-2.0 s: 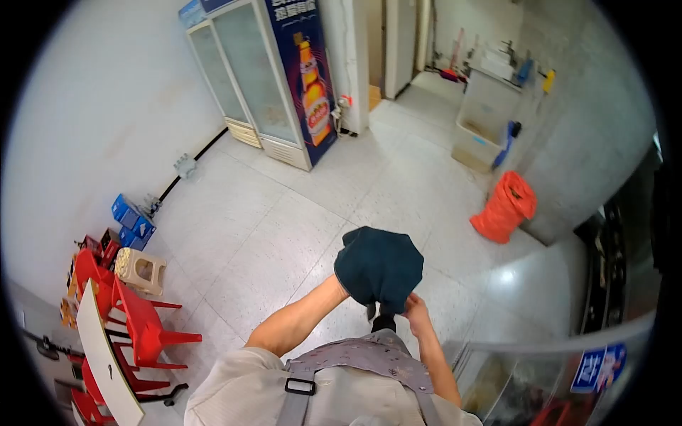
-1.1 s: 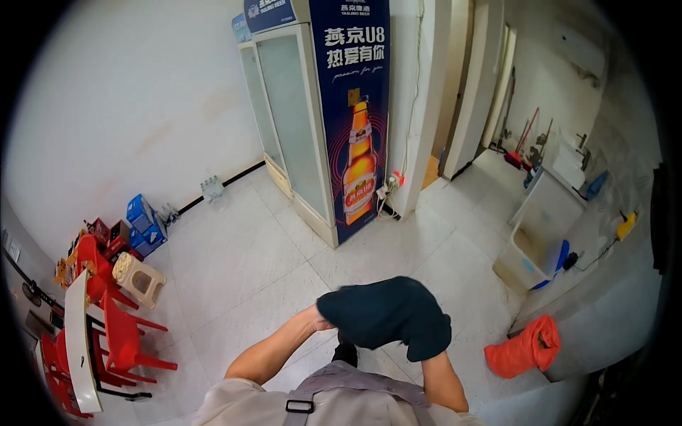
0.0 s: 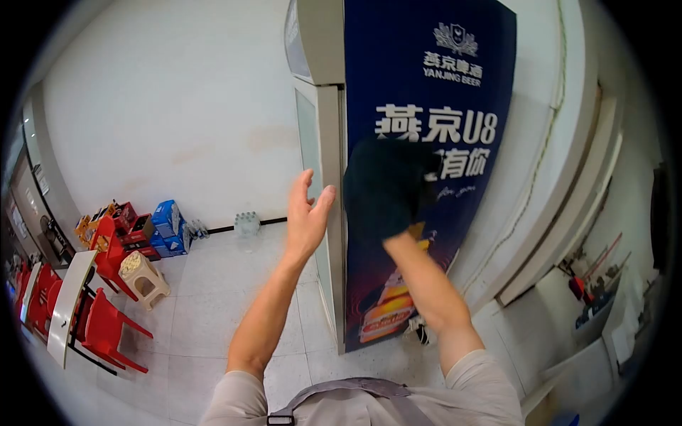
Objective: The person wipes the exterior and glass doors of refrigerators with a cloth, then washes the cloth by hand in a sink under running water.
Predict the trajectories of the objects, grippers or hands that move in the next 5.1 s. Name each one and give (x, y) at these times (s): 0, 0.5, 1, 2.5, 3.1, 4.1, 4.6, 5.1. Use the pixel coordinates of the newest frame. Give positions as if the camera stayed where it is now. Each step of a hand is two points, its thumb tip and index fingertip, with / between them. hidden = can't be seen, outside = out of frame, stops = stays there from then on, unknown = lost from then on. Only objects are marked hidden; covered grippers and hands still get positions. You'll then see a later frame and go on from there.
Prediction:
dark teal and grey cloth: (389, 187) (374, 109) (342, 74) (425, 219) (378, 252) (349, 313) (366, 276) (274, 303)
left hand: (330, 189)/(310, 171) (301, 177)/(313, 168) (305, 185)/(312, 176) (345, 194)/(320, 174) (323, 196)/(321, 175) (320, 198)/(321, 175) (284, 254)/(293, 246) (297, 278)/(294, 267)
right hand: (359, 189)/(362, 161) (336, 131)/(343, 110) (343, 66)/(348, 48) (412, 191)/(417, 173) (362, 246)/(367, 229) (361, 290)/(357, 287) (352, 281)/(352, 262) (280, 290)/(269, 277)

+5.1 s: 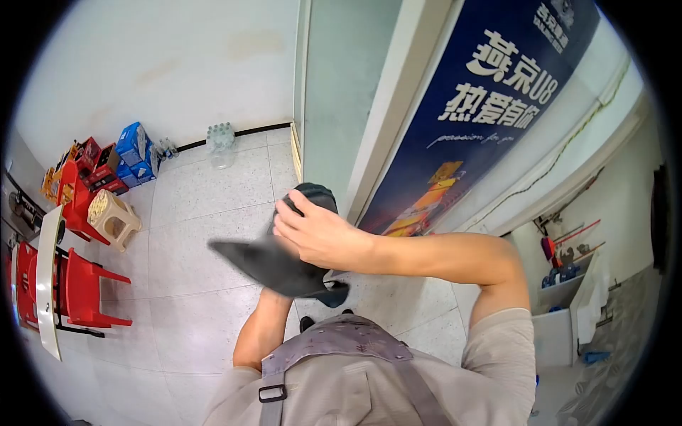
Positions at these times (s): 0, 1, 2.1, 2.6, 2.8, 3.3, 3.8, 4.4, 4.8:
dark teal and grey cloth: (290, 256) (334, 194) (319, 44) (303, 164) (325, 232) (324, 91) (313, 222) (328, 183) (318, 186)
left hand: (313, 218)/(309, 203) (347, 174)/(346, 155) (339, 36)/(341, 41) (324, 152)/(326, 158) (329, 204)/(333, 208) (335, 96)/(338, 100) (316, 196)/(320, 196) (329, 196)/(330, 194) (325, 159)/(324, 155)
right hand: (301, 241)/(285, 224) (396, 90)/(420, 49) (391, 102)/(420, 52) (392, 99)/(425, 50) (394, 99)/(427, 49) (396, 95)/(427, 44) (389, 91)/(410, 46) (347, 166)/(345, 149) (342, 196)/(335, 194)

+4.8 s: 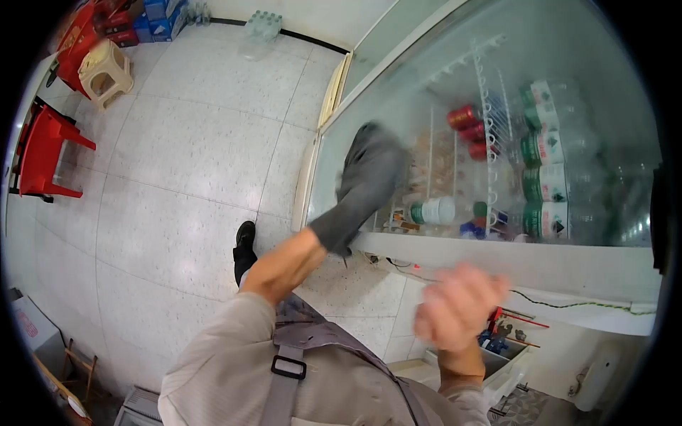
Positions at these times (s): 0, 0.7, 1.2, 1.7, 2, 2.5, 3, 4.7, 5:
dark teal and grey cloth: (365, 183) (307, 234) (333, 142) (326, 167) (323, 157) (300, 228) (316, 239) (344, 252) (484, 325)
left hand: (398, 157)/(396, 148) (327, 215)/(326, 211) (331, 177)/(330, 172) (332, 180)/(331, 173) (323, 188)/(322, 181) (314, 219)/(315, 214) (327, 238)/(328, 223) (354, 246)/(364, 236) (495, 345)/(538, 334)
right hand: (421, 294)/(417, 291) (316, 187)/(330, 166) (317, 214)/(317, 203) (313, 185)/(324, 171) (306, 194)/(313, 184) (287, 198)/(294, 193) (312, 230)/(316, 229) (354, 235)/(363, 225) (552, 283)/(573, 265)

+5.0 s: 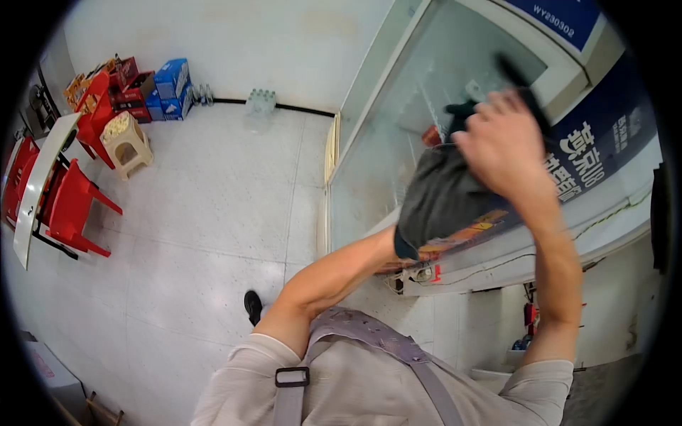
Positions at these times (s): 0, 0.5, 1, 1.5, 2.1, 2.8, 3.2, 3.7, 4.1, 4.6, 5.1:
dark teal and grey cloth: (450, 186) (273, 244) (283, 159) (414, 58) (423, 14) (417, 12) (388, 32) (396, 32) (389, 15) (356, 132) (373, 52)
left hand: (471, 205)/(484, 174) (295, 232)/(298, 201) (293, 123)/(278, 123) (331, 83)/(333, 84) (332, 58)/(337, 60) (340, 44)/(343, 45) (341, 50)/(344, 53) (331, 55)/(335, 58) (332, 60)/(332, 64) (315, 85)/(314, 90) (310, 86)/(309, 90)
right hand: (461, 139)/(475, 133) (306, 197)/(308, 190) (288, 160)/(287, 156) (413, 50)/(426, 51) (420, 13)/(429, 4) (414, 12)/(421, 9) (383, 46)/(389, 34) (397, 34)/(403, 20) (391, 14)/(395, 4) (360, 127)/(362, 124) (374, 58)/(375, 47)

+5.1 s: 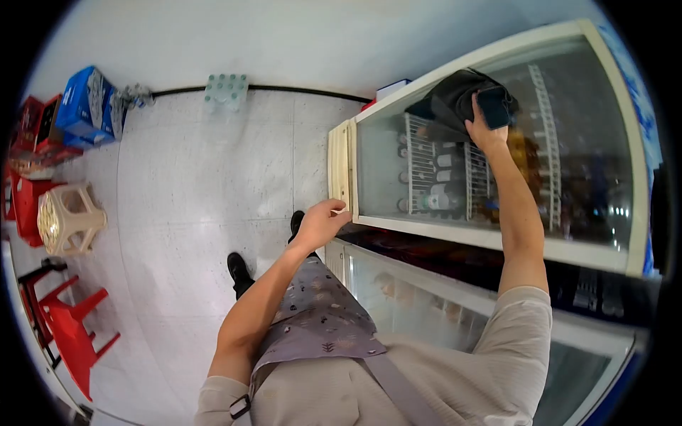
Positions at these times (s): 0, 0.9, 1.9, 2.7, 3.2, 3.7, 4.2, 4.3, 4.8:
dark teal and grey cloth: (467, 103) (386, 174) (369, 217) (644, 224) (550, 253) (426, 225) (377, 220) (361, 207) (150, 186)
left hand: (346, 215)/(341, 208) (323, 225)/(319, 222) (304, 237)/(301, 237) (325, 271)/(323, 264) (286, 261)/(284, 255) (245, 273)/(243, 269) (244, 290)/(241, 286) (242, 295)/(238, 290) (217, 322)/(218, 317)
right hand: (466, 121)/(473, 94) (393, 175)/(392, 154) (377, 230)/(373, 220) unknown

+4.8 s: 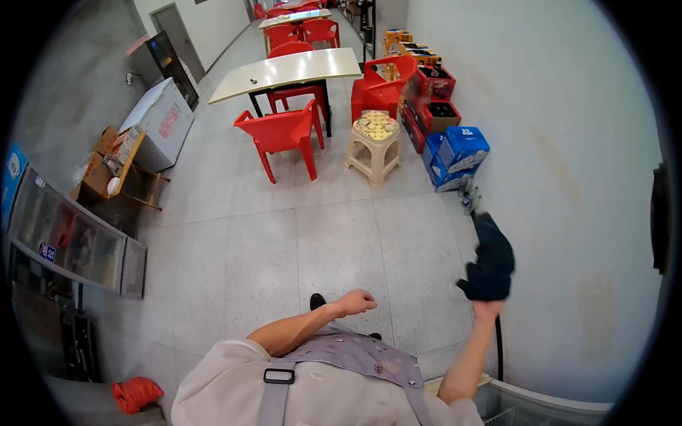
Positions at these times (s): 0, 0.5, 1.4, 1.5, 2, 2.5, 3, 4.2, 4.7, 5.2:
dark teal and grey cloth: (490, 261) (324, 237) (220, 168) (215, 158) (196, 154) (183, 132) (183, 125) (117, 180) (105, 243) (74, 304)
left hand: (375, 306)/(373, 306) (302, 251)/(304, 254) (207, 166)/(214, 163) (201, 158)/(208, 155) (183, 154)/(189, 151) (171, 138)/(176, 136) (171, 140)/(176, 138) (128, 199)/(129, 204) (100, 242)/(98, 247) (73, 298)/(72, 304)
right hand: (506, 280)/(496, 262) (338, 212)/(326, 215) (224, 161)/(222, 165) (223, 149)/(220, 155) (204, 140)/(201, 153) (193, 119)/(193, 122) (185, 109)/(184, 112) (107, 184)/(108, 190) (110, 227)/(110, 237) (97, 309)/(101, 317)

